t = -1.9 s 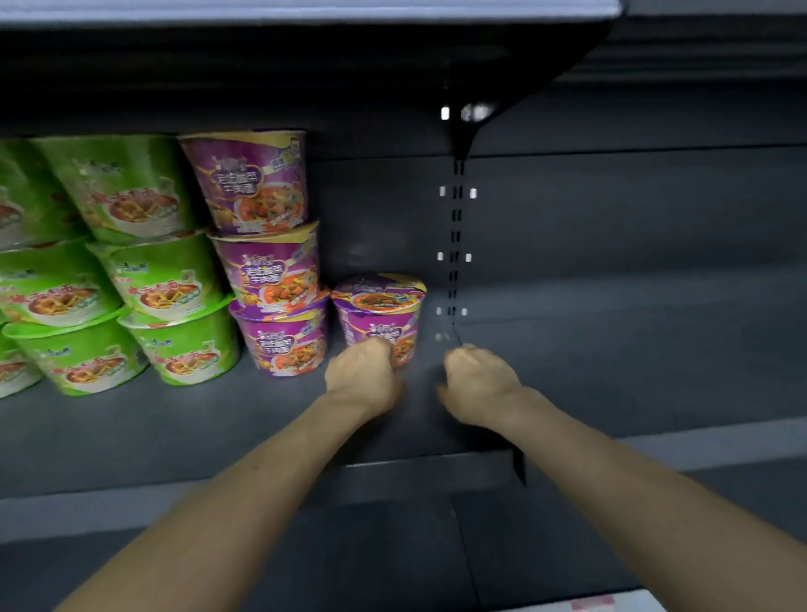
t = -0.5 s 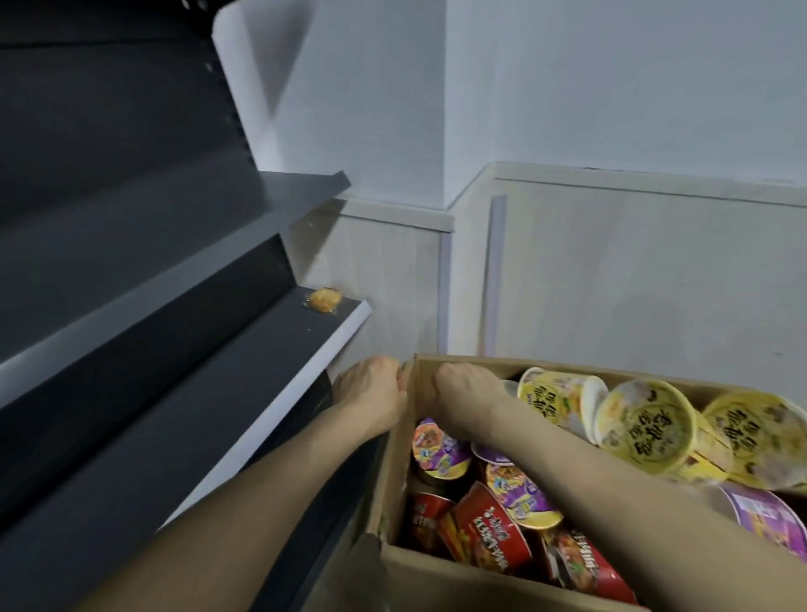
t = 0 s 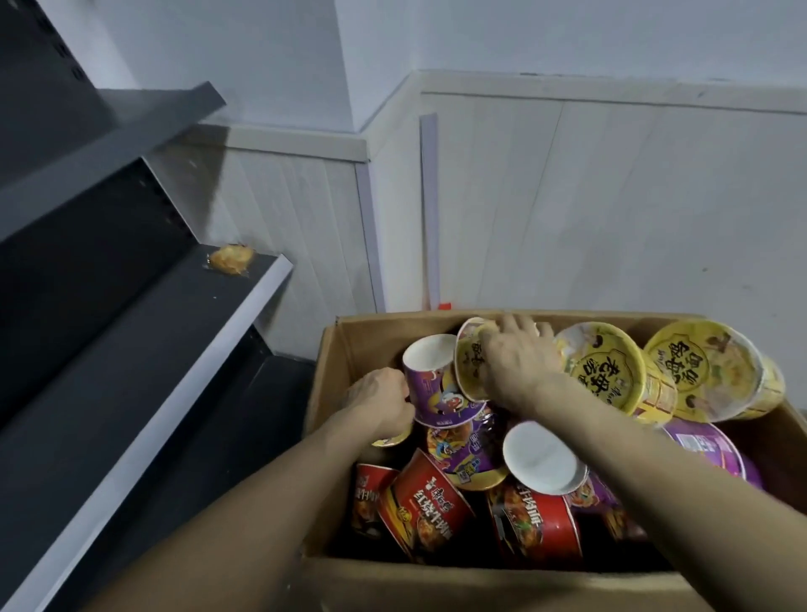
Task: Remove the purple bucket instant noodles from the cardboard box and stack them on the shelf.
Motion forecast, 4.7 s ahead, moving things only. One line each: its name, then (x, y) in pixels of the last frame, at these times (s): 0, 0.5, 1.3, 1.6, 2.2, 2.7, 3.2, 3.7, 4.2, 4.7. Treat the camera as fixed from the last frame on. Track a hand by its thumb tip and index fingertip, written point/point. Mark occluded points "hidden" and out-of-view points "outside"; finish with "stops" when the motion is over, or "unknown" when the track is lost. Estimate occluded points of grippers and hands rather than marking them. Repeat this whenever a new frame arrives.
purple instant noodle bucket: (439, 381) (439, 381) (425, 381) (419, 385) (410, 399) (401, 423) (379, 378) (380, 396) (280, 347) outside
yellow instant noodle bucket: (485, 358) (486, 372) (483, 377) (483, 377) (481, 380) (480, 377) (454, 419) stops
left hand: (410, 402)/(406, 398) (458, 385)/(440, 396) (439, 379)/(394, 356) (412, 385)/(396, 379) (409, 373)/(404, 385) (392, 405)/(385, 402) (348, 365)/(389, 391) (341, 359)/(369, 354) (233, 318)/(311, 323) outside/(8, 346)
right hand: (484, 358)/(486, 332) (479, 343)/(486, 326) (426, 376)/(459, 344) (428, 395)/(441, 362) (427, 392)/(430, 372) (430, 381)/(420, 381) (396, 339)/(407, 331) (395, 343)/(408, 375) (334, 355)/(312, 337) (7, 421)/(2, 344)

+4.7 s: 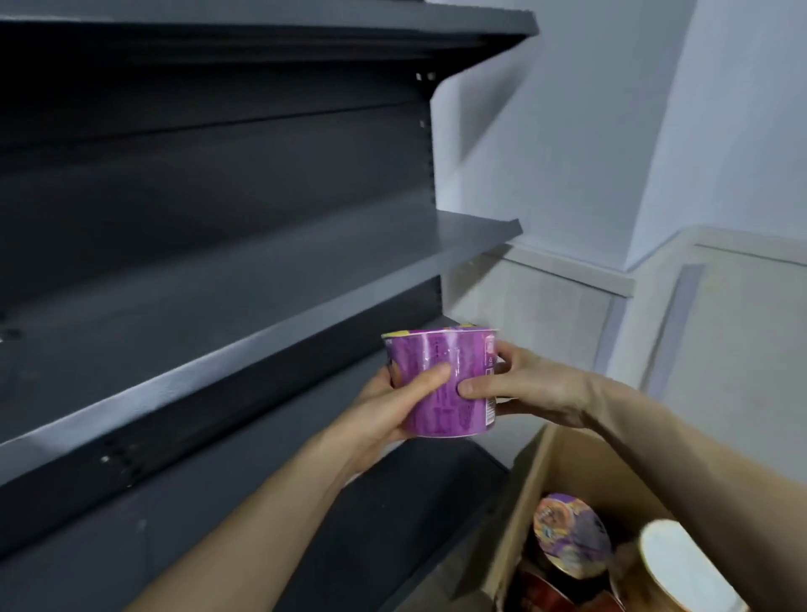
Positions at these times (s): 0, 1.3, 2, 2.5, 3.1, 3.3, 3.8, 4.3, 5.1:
purple instant noodle bucket: (441, 382) outside outside outside outside outside outside outside outside
left hand: (451, 372)/(444, 361) outside outside outside outside outside outside outside (33, 353)/(33, 355)
right hand: (458, 400)/(448, 359) outside outside outside outside outside outside outside (68, 367)/(83, 362)

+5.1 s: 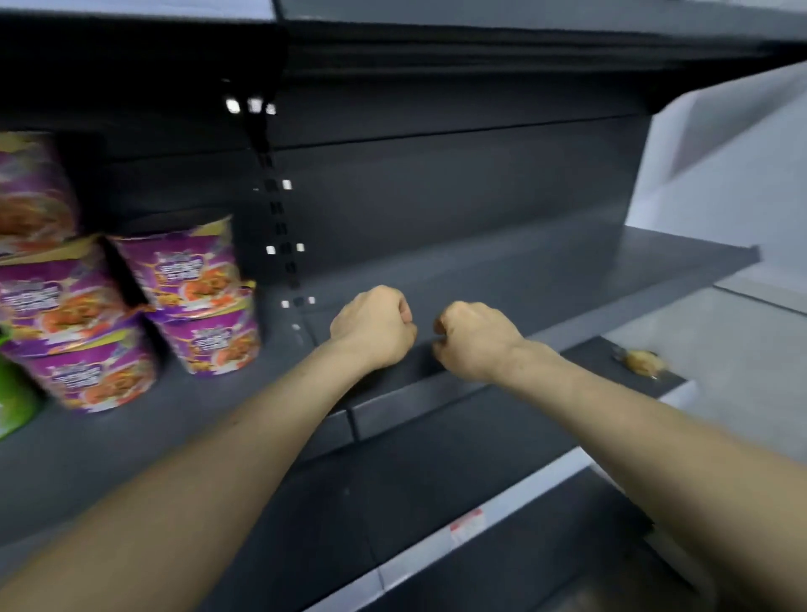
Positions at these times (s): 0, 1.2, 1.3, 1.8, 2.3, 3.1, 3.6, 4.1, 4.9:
left hand: (405, 323)/(411, 325) outside outside outside outside outside outside outside outside/(740, 389)
right hand: (440, 340)/(438, 337) outside outside outside outside outside outside outside outside

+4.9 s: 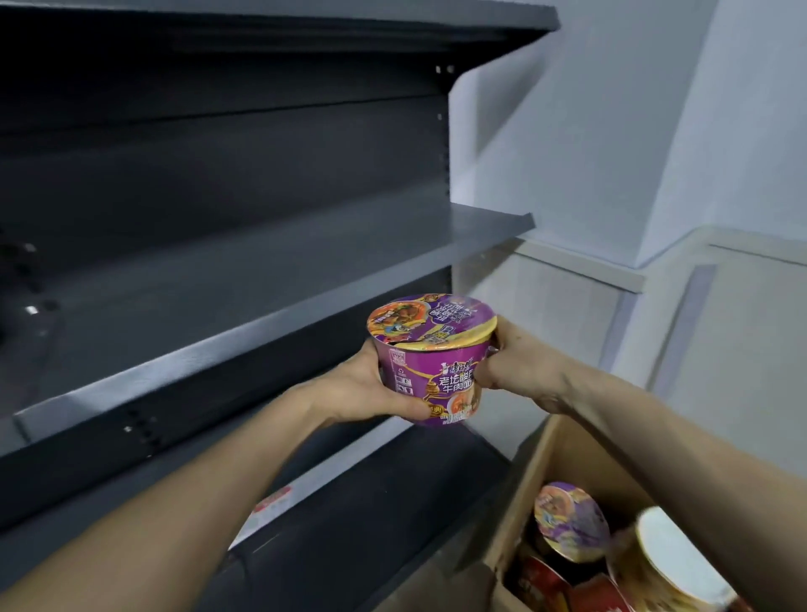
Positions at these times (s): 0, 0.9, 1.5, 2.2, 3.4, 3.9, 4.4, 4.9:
purple instant noodle bucket: (432, 357) (34, 303) outside outside outside outside outside outside
left hand: (432, 421)/(409, 347) outside outside outside outside outside outside (14, 303)/outside
right hand: (462, 380)/(456, 329) (40, 310)/(28, 265) outside outside outside outside outside outside/(27, 289)

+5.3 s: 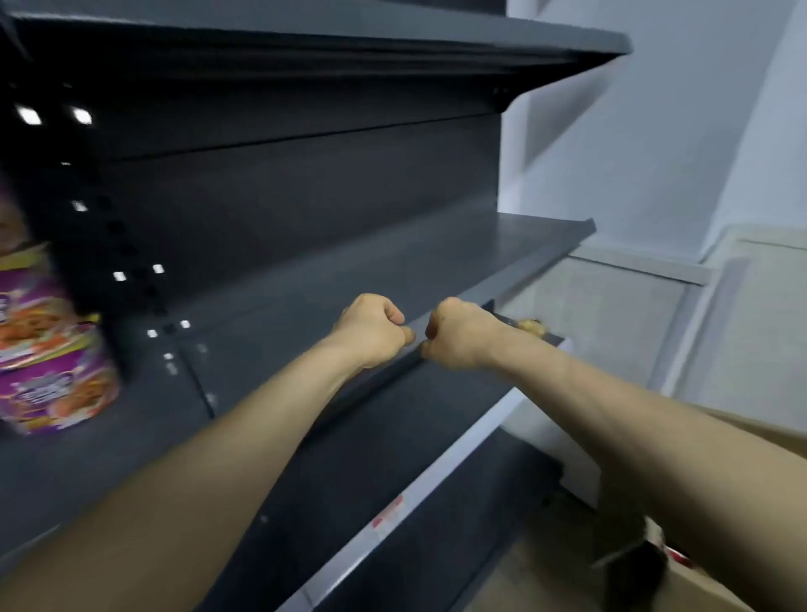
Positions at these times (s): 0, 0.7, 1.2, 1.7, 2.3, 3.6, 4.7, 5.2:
purple instant noodle bucket: hidden outside outside outside (785, 561) (803, 451) (559, 321) (350, 319)
yellow instant noodle bucket: hidden outside outside (758, 481) (744, 485) hidden hidden hidden
left hand: (413, 329)/(406, 325) (764, 423)/(738, 410) outside/(733, 472) (767, 507)/(732, 508) outside/(734, 548) outside/(749, 426) (550, 360)/(506, 304) (347, 361)/(310, 301)
right hand: (421, 344)/(435, 345) outside outside outside (800, 542)/outside outside/(801, 438) (592, 347)/(568, 307) (395, 337)/(364, 290)

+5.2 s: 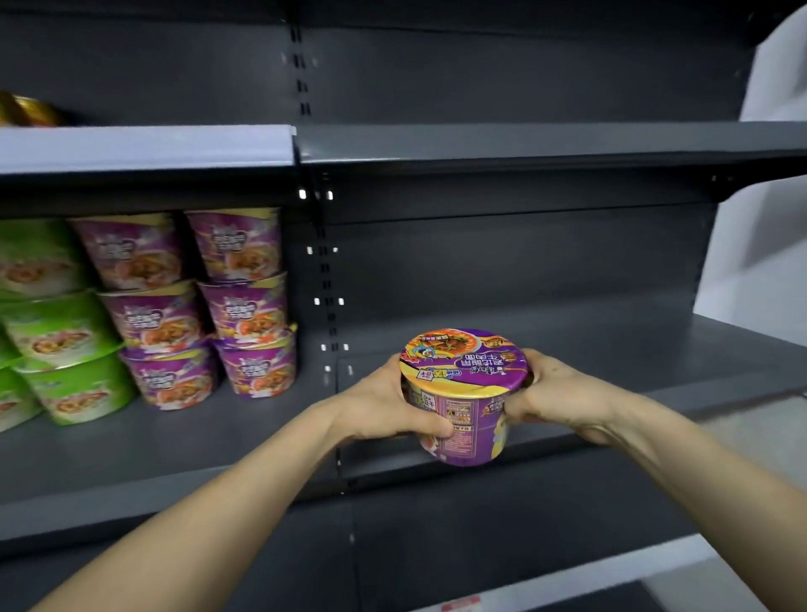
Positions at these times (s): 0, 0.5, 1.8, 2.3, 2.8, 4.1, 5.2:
purple instant noodle bucket: (463, 395) (331, 377) (351, 356) (357, 359) (340, 352) (330, 339) (327, 345)
left hand: (449, 432)/(436, 366) (332, 410)/(324, 360) (342, 402)/(332, 361) (350, 403)/(336, 359) (350, 387)/(316, 361) (306, 369)/(290, 374) (439, 394)/(430, 384)
right hand: (503, 426)/(488, 369) (376, 395)/(372, 355) (376, 382)/(372, 358) (375, 388)/(377, 357) (349, 383)/(366, 352) (344, 371)/(352, 368) (448, 399)/(460, 389)

